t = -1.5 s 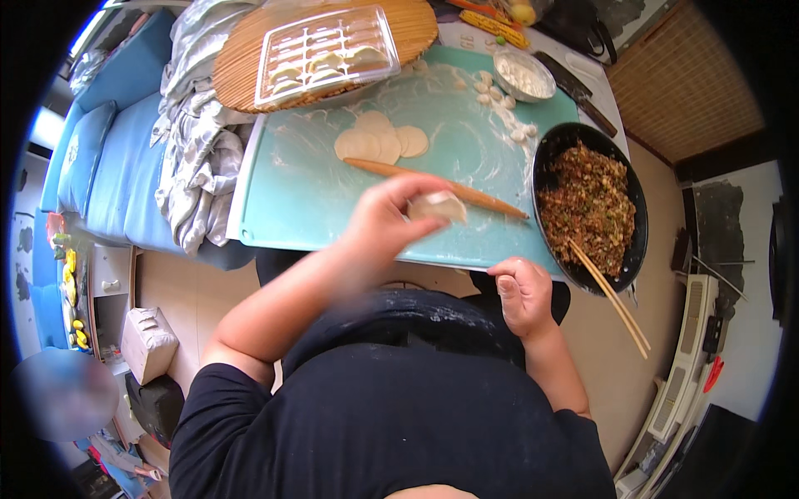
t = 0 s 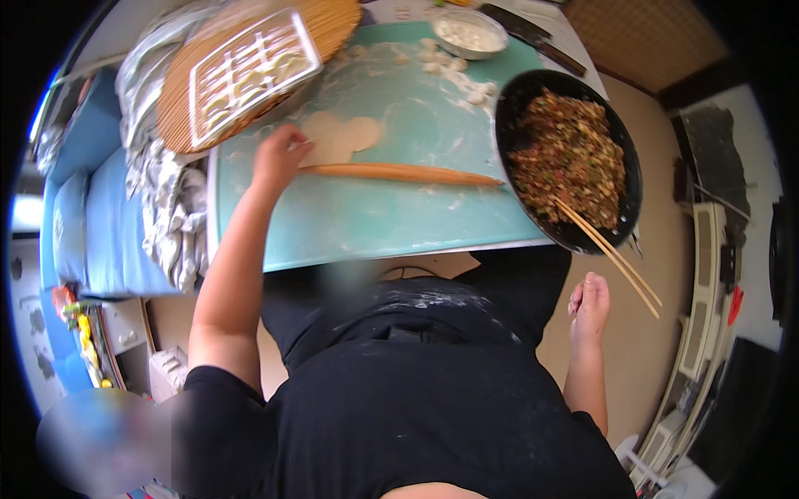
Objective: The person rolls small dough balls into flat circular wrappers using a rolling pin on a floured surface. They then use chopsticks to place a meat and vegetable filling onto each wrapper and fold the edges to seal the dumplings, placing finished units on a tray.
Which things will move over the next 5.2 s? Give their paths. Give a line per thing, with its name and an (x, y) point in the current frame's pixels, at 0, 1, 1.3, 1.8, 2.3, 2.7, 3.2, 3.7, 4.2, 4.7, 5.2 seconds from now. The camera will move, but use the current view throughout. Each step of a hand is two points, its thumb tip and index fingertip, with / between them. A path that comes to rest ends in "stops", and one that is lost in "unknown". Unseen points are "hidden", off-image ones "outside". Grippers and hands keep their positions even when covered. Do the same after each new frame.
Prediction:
round dumpling wrapper: (301, 150) (447, 203) (460, 215) (462, 213) (486, 184) (472, 206) stops
pair of wooden chopsticks: (609, 254) (616, 198) (599, 193) (607, 192) (621, 202) (602, 198) (628, 206) (617, 207) (603, 203) (616, 205) (610, 203)
left hand: (307, 147)/(298, 138) (416, 182)/(444, 173) (435, 192)/(463, 191) (443, 192)/(466, 193) (466, 160)/(488, 165) (453, 183)/(474, 187) (457, 181)/(476, 184) (452, 183)/(470, 187) (454, 184)/(471, 189) (457, 183)/(478, 187) (454, 181)/(477, 186)
right hand: (587, 274)/(583, 276) (609, 174)/(596, 172) (578, 166)/(570, 168) (609, 170)/(591, 175) (642, 194)/(622, 191) (604, 176)/(584, 177) (641, 187)/(619, 190) (628, 189)/(608, 189) (597, 185)/(583, 185) (624, 190)/(608, 189) (645, 196)/(619, 198)

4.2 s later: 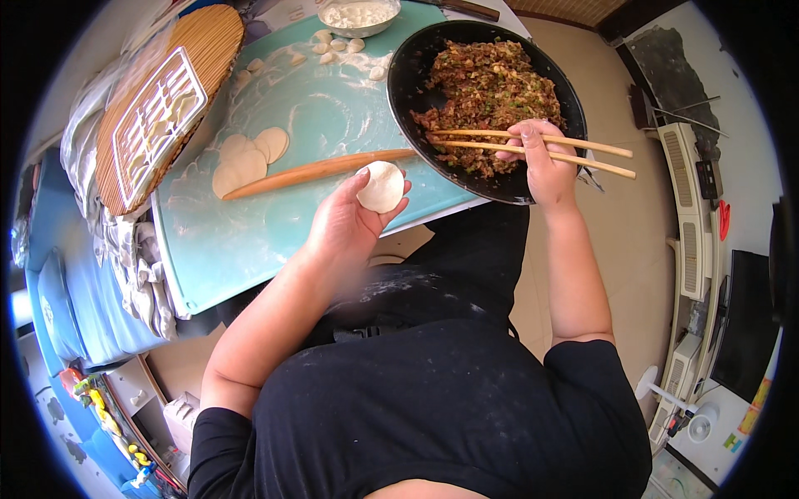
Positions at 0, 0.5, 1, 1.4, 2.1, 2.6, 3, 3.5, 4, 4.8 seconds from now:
round dumpling wrapper: (381, 187) (386, 184) (387, 183) (390, 174) (388, 184) (395, 178) (395, 181) (394, 193) (396, 191) (421, 193)
pair of wooden chopsticks: (534, 143) (550, 142) (544, 141) (546, 154) (537, 142) (532, 182) (543, 167) (542, 158) (560, 163) (568, 187)
left hand: (364, 168)/(389, 167) (368, 166)/(395, 163) (365, 165)/(394, 162) (362, 155)/(395, 152) (364, 165)/(396, 162) (360, 157)/(405, 153) (360, 158)/(406, 154) (370, 170)/(408, 173) (372, 169)/(409, 173) (398, 169)/(435, 174)
right hand: (525, 126)/(511, 130) (557, 123)/(539, 128) (584, 124)/(555, 134) (597, 142)/(561, 144) (554, 118)/(533, 130) (566, 172)/(538, 171) (614, 161)/(575, 156) (531, 137)/(518, 140) (559, 142)/(540, 145) (601, 173)/(573, 173)

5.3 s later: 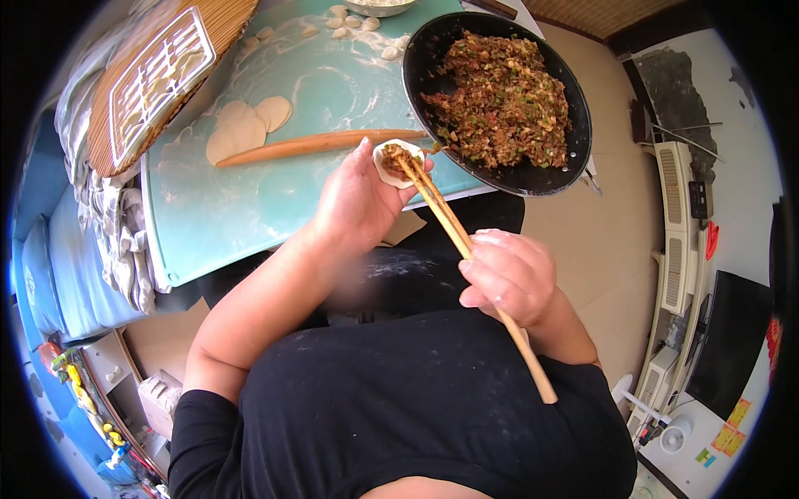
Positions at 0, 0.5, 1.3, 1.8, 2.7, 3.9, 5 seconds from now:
round dumpling wrapper: (398, 163) (378, 159) (392, 184) (383, 192) (369, 200) (363, 206) (356, 197)
pair of wooden chopsticks: (476, 266) (548, 235) (528, 195) (503, 176) (505, 171) (491, 166) (482, 169)
left hand: (365, 138)/(413, 141) (348, 137)/(387, 136) (354, 152)/(405, 159) (342, 159)/(399, 160) (324, 165)/(387, 169) (317, 171)/(382, 175) (308, 166)/(368, 163)
right hand: (452, 298)/(469, 265) (577, 250)/(551, 221) (605, 185)/(570, 187) (577, 153)/(542, 161) (581, 139)/(548, 148) (564, 117)/(533, 136) (559, 130)/(526, 147)

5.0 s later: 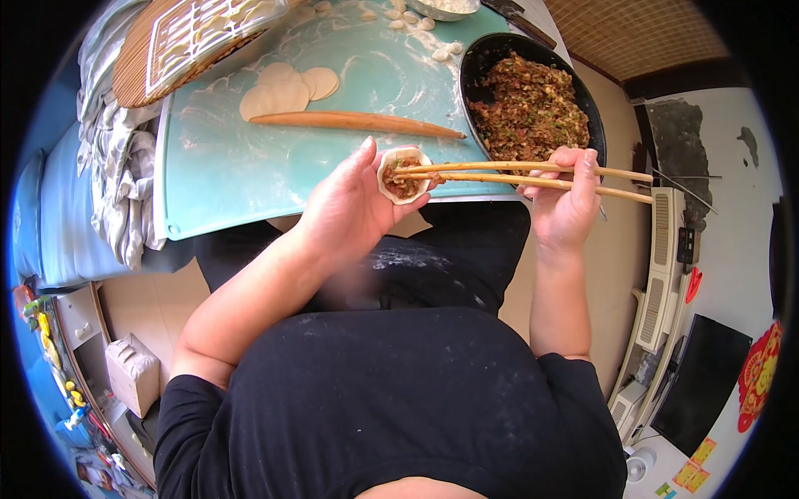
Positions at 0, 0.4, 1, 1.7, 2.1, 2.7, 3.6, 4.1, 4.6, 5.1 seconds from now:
round dumpling wrapper: (403, 176) (401, 174) (395, 175) (417, 187) (419, 194) (422, 199) (415, 221) (422, 207) (429, 208) (420, 204)
pair of wooden chopsticks: (524, 173) (521, 166) (573, 192) (567, 211) stops
left hand: (366, 136)/(419, 147) (361, 135)/(416, 145) (372, 146)/(410, 156) (399, 152)/(439, 167) (401, 161)/(436, 174) (433, 213)/(443, 175) (439, 240)/(445, 176) (425, 236)/(427, 184) (427, 238)/(432, 182) (419, 232)/(425, 177)
right hand: (592, 154)/(563, 163) (587, 151)/(556, 156) (580, 180)/(572, 198) (453, 228)/(454, 215) (442, 226)/(430, 213) (441, 215)/(452, 207) (448, 226)/(450, 210) (460, 214)/(457, 192) (472, 225)/(470, 206) (443, 228)/(456, 210)

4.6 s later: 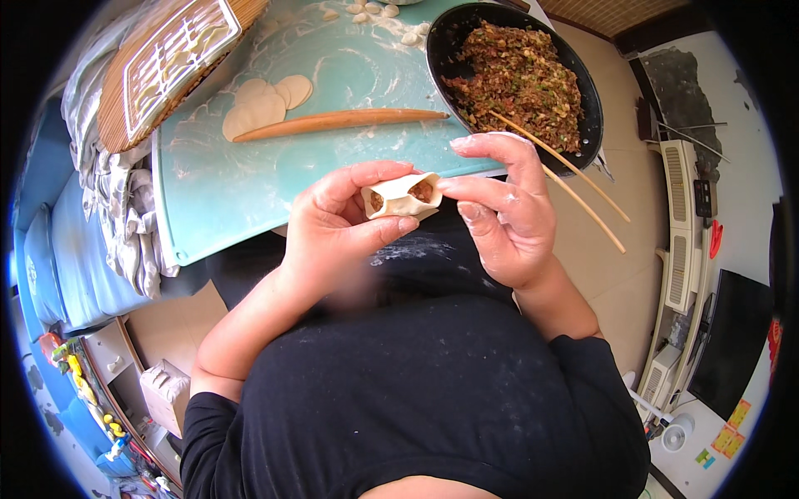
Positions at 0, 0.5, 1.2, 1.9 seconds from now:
round dumpling wrapper: (402, 197) (395, 193) (390, 191) (386, 186)
left hand: (407, 227)/(404, 170) (401, 222)/(396, 165) (397, 217)/(397, 168) (398, 201)/(393, 160)
right hand: (449, 207)/(441, 188) (423, 215)/(434, 193) (433, 196)/(438, 177) (419, 194)/(427, 181)

